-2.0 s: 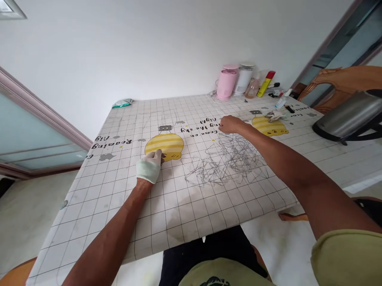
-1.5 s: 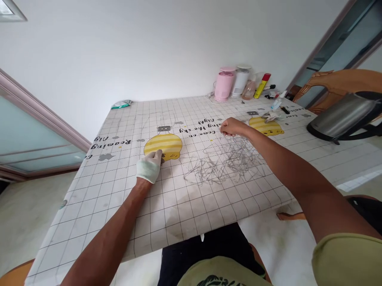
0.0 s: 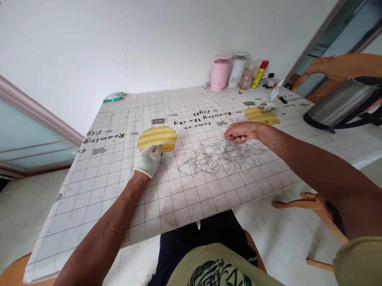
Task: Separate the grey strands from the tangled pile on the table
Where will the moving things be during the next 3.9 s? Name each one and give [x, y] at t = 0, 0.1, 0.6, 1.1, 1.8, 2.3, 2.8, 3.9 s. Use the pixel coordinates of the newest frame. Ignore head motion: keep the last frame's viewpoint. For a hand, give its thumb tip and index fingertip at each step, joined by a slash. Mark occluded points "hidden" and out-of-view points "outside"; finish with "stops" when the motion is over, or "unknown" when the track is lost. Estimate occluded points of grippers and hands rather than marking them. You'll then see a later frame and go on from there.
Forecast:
thin grey strand: [226, 139] [225, 138] [190, 149] [188, 149] [175, 142] [172, 146] [173, 154] [174, 155]
left hand: [159, 147]/[162, 154] [160, 147]/[163, 152] [191, 163]/[191, 161] [190, 163]/[188, 163] [168, 153]/[169, 156] [166, 148]/[166, 152] [165, 155]/[160, 158] [165, 151]/[167, 158]
right hand: [223, 141]/[231, 135] [222, 140]/[233, 135] [190, 142]/[202, 146] [187, 139]/[194, 143] [185, 139]/[184, 139] [178, 140]/[176, 143] [185, 154]/[182, 157] [183, 160]/[184, 163]

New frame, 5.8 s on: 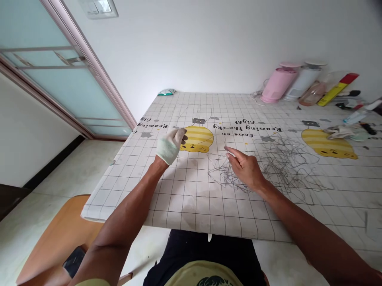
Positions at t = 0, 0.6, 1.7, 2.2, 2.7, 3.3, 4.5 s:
thin grey strand: [216, 146] [230, 114] hidden hidden hidden hidden hidden
thin grey strand: hidden hidden hidden hidden [264, 143] [276, 152] [242, 149]
left hand: [183, 130]/[189, 136] [199, 148]/[203, 153] [197, 147]/[199, 151] [197, 147]/[199, 153] [199, 148]/[199, 154] [214, 146]/[215, 144] [227, 137]/[227, 142]
right hand: [228, 157]/[225, 149] [231, 112]/[232, 115] [245, 137]/[246, 140] [246, 152]/[246, 155] [267, 147]/[267, 147] [279, 149]/[279, 151] [252, 149]/[248, 151]

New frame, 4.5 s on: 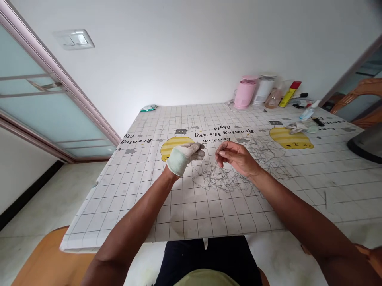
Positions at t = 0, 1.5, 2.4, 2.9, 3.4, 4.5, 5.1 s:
thin grey strand: [214, 153] [199, 150] [201, 154] [199, 152] [197, 155] [190, 163] [189, 160]
left hand: [200, 144]/[203, 148] [196, 153]/[196, 149] [194, 160]/[202, 162] [174, 141]/[180, 139] unknown
right hand: [221, 152]/[219, 154] [201, 150]/[199, 155] [207, 156]/[204, 163] [205, 153]/[204, 160] [199, 156]/[197, 158] [200, 158]/[201, 167] [202, 155]/[198, 168]

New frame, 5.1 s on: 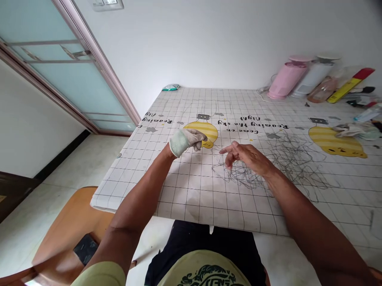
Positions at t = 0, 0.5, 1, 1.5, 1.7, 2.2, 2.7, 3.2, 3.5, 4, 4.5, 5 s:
thin grey strand: [214, 148] [214, 148] [211, 150] [223, 141] [237, 124] [243, 107] [245, 108] hidden hidden hidden hidden hidden
thin grey strand: hidden hidden hidden hidden hidden hidden hidden hidden hidden hidden [271, 127] [229, 144]
right hand: [232, 144]/[222, 158] [222, 154]/[219, 158] [220, 161]/[216, 159] [234, 144]/[228, 145] [242, 124]/[238, 130] [244, 106]/[244, 108] [244, 110]/[246, 111] [266, 114]/[267, 117] [279, 127]/[276, 128] [269, 135]/[265, 138] [272, 126]/[271, 126] [233, 139]/[235, 142]

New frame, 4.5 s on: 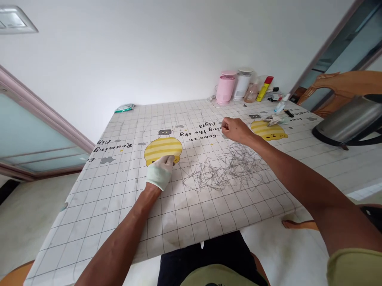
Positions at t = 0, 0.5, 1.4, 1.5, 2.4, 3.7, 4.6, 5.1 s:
thin grey strand: [222, 131] [188, 158] [186, 161] [187, 161] [191, 162] stops
left hand: [172, 158]/[176, 163] [175, 153]/[179, 151] [178, 155]/[182, 159] [180, 156]/[184, 159] [184, 165]/[189, 158] [178, 158]/[183, 152] [190, 166]/[193, 163] [186, 171]/[191, 167]
right hand: [223, 130]/[222, 130] [190, 153]/[193, 155] [194, 158]/[188, 160] [197, 154]/[191, 158] [193, 165]/[193, 168] [199, 157]/[197, 160] [195, 162]/[194, 168] [197, 159]/[197, 164]

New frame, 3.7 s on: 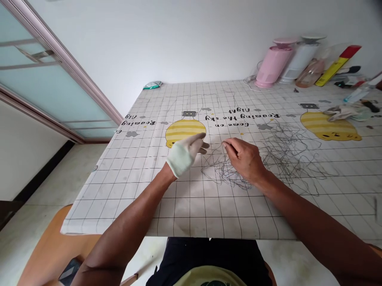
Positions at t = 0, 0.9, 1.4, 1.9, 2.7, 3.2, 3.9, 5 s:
thin grey strand: [220, 145] [218, 146] [217, 148] [217, 147] [209, 150] [207, 158] [205, 153] [205, 153]
left hand: [201, 141]/[208, 136] [213, 153]/[217, 151] [208, 158]/[214, 154] [214, 150]/[217, 153] [202, 141]/[208, 143] [201, 147]/[204, 153] unknown
right hand: [226, 145]/[223, 148] [221, 149]/[218, 156] [224, 147]/[222, 152] [220, 150]/[219, 152] [221, 150]/[220, 159] [215, 157]/[214, 166] [213, 158]/[206, 154] [217, 164]/[217, 166]

